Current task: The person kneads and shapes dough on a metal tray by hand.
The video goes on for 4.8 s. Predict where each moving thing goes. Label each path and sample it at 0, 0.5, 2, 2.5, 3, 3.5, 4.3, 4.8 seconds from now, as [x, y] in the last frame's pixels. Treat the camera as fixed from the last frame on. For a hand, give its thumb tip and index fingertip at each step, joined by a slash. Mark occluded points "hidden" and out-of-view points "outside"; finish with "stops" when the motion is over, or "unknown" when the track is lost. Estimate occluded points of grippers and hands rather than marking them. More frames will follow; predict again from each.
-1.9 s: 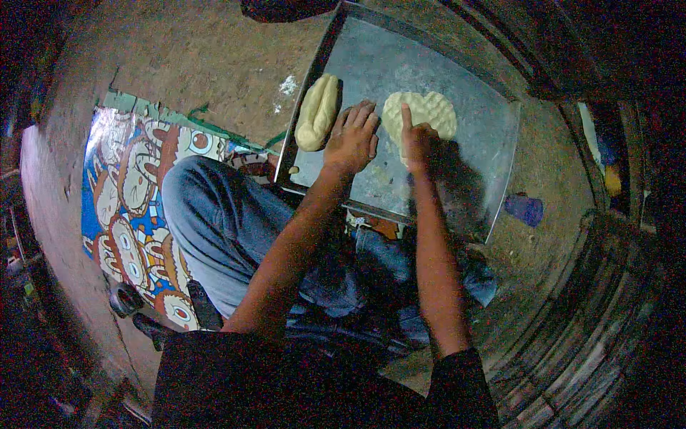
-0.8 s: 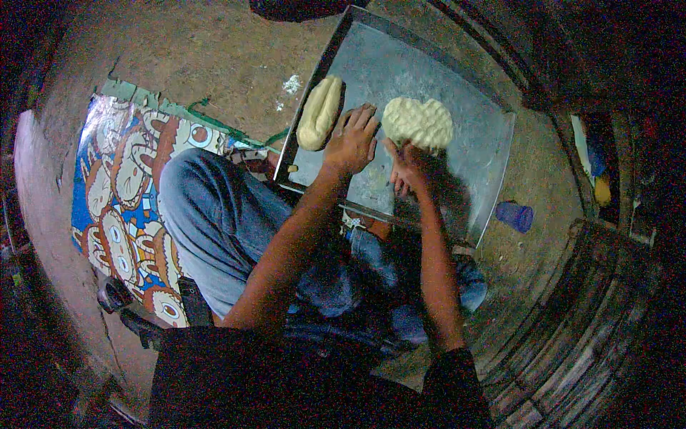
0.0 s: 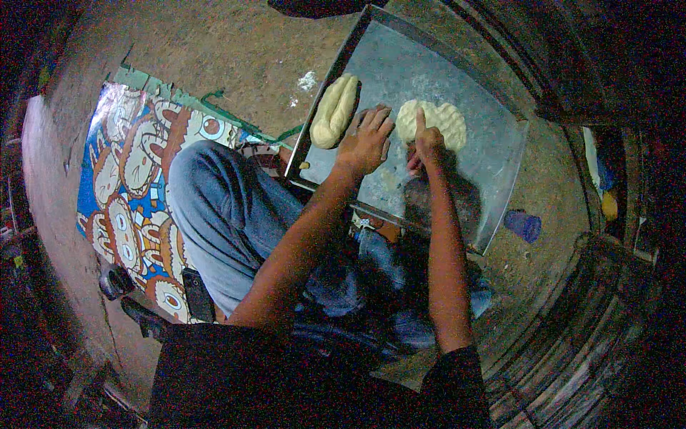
round lump of pale dough: [433, 125] [429, 128] [422, 124] [424, 126] [424, 131] [422, 123] [418, 117] [414, 127]
right hand: [416, 110]/[419, 137] [494, 111]/[482, 103] [427, 133]/[445, 127] [421, 108]/[445, 109] [467, 99]/[472, 94] [403, 115]/[435, 113] [396, 111]/[422, 100] [402, 106]/[432, 98]

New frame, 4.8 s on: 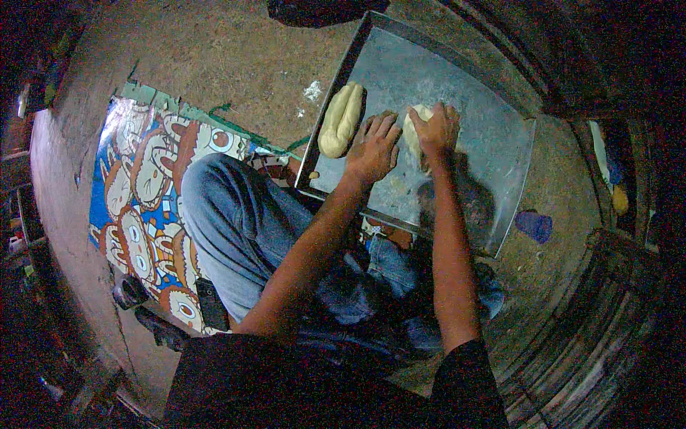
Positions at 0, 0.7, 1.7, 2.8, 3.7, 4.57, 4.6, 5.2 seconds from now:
round lump of pale dough: [422, 132] [426, 136] [432, 145] [441, 179] [444, 209] [435, 174] [438, 174] [434, 183]
right hand: [410, 111]/[439, 101] [427, 131]/[435, 116] [408, 147]/[416, 134] [428, 197]/[441, 176] [437, 199]/[457, 180] [412, 176]/[438, 153] [412, 180]/[439, 155] [449, 169]/[447, 201]

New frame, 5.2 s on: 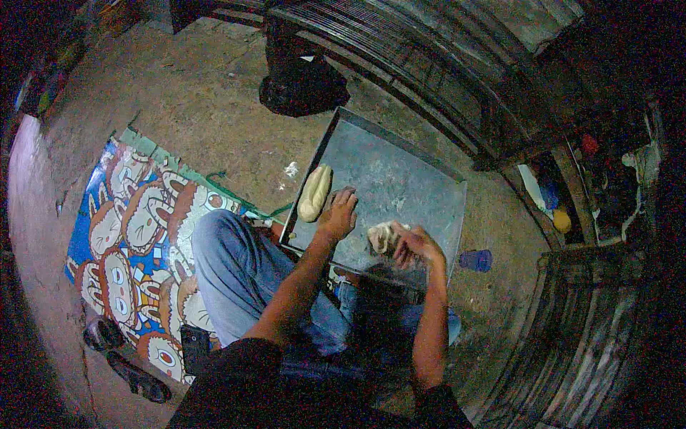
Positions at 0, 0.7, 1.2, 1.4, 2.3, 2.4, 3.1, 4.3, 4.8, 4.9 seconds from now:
round lump of pale dough: [387, 237] [385, 234] [387, 235] [383, 233] [379, 244] [392, 236] [380, 230] [414, 211] [358, 198] [364, 199]
left hand: [353, 213]/[354, 197] [371, 217]/[368, 206] [368, 242]/[374, 221] [374, 241]/[375, 225] [374, 241]/[378, 231] [393, 237]/[398, 209] [379, 230]/[399, 215] [417, 233]/[415, 191] [366, 175]/[368, 181] [371, 172]/[373, 179]
right hand: [397, 225]/[398, 252] [396, 221]/[386, 237] [410, 234]/[414, 218] [388, 247]/[394, 223] [381, 262]/[394, 224] [378, 267]/[391, 220] [372, 242]/[382, 221] [432, 226]/[405, 204] [432, 236]/[413, 222] [418, 235]/[420, 216]

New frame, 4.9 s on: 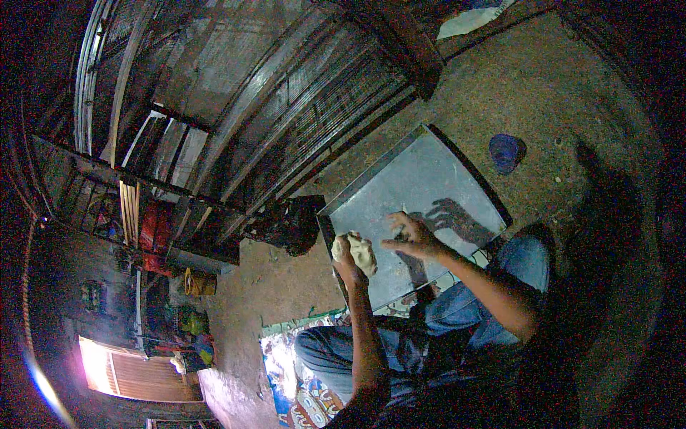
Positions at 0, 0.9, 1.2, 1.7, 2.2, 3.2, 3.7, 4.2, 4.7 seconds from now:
round lump of pale dough: [357, 253] [415, 224] [414, 231] [387, 248] [368, 286] [428, 255] [470, 242] [423, 238] [374, 284]
left hand: [336, 240]/[350, 236] [384, 251]/[402, 241] [374, 263]/[388, 251] [388, 253]/[395, 241] [351, 280]/[362, 272] [387, 273]/[411, 253] [391, 267]/[415, 254] [381, 274]/[409, 253] [360, 279]/[372, 273]
right hand: [385, 241]/[388, 221] [416, 215]/[407, 216] [400, 223]/[401, 221] [391, 264]/[394, 239] [389, 318]/[386, 295] [414, 242]/[419, 223] [465, 257]/[469, 234] [422, 244]/[434, 216] [387, 307]/[393, 279]

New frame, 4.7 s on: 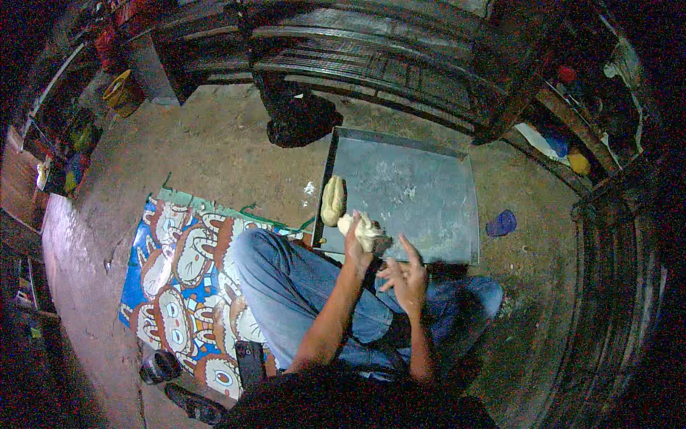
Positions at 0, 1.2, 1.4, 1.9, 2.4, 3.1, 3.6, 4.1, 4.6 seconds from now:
round lump of pale dough: [361, 230] [411, 243] [414, 245] [452, 242] [383, 243] [388, 250] [403, 245] [425, 212] [399, 219]
left hand: [351, 215]/[367, 219] [411, 253]/[400, 218] [402, 238]/[384, 201] [378, 220]/[399, 220] [362, 223]/[403, 220] [379, 222]/[395, 229] [395, 226]/[381, 207] [389, 236]/[387, 230] [402, 226]/[398, 210]
right hand: [388, 261]/[399, 239] [420, 244]/[415, 233] [426, 246]/[426, 238] [472, 239]/[470, 222] [370, 229]/[377, 225] [428, 226]/[415, 212] [404, 236]/[398, 227] [441, 201]/[427, 201] [401, 241]/[404, 225]

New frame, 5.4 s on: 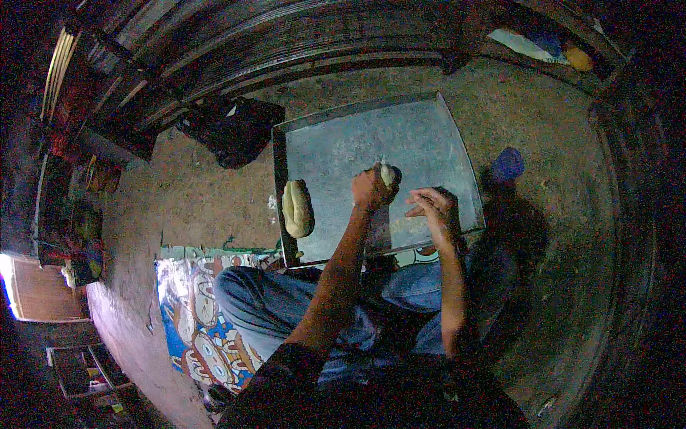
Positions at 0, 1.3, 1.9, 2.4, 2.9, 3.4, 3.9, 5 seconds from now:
round lump of pale dough: [385, 177] [430, 182] [396, 187] [387, 181] [380, 190] [377, 201] [384, 189] [381, 200]
left hand: [394, 187]/[380, 171] [325, 220]/[324, 215] [349, 227]/[345, 222] [359, 225]/[355, 216] [369, 238]/[352, 204] [364, 232]/[355, 204] [360, 227]/[352, 203] [358, 230]/[350, 202]
right hand: [417, 197]/[415, 193] [419, 181]/[437, 160] [383, 193]/[389, 166] [362, 177]/[368, 150] [371, 186]/[374, 169] [378, 220]/[380, 202] [368, 181]/[380, 154] [374, 209]/[372, 196]

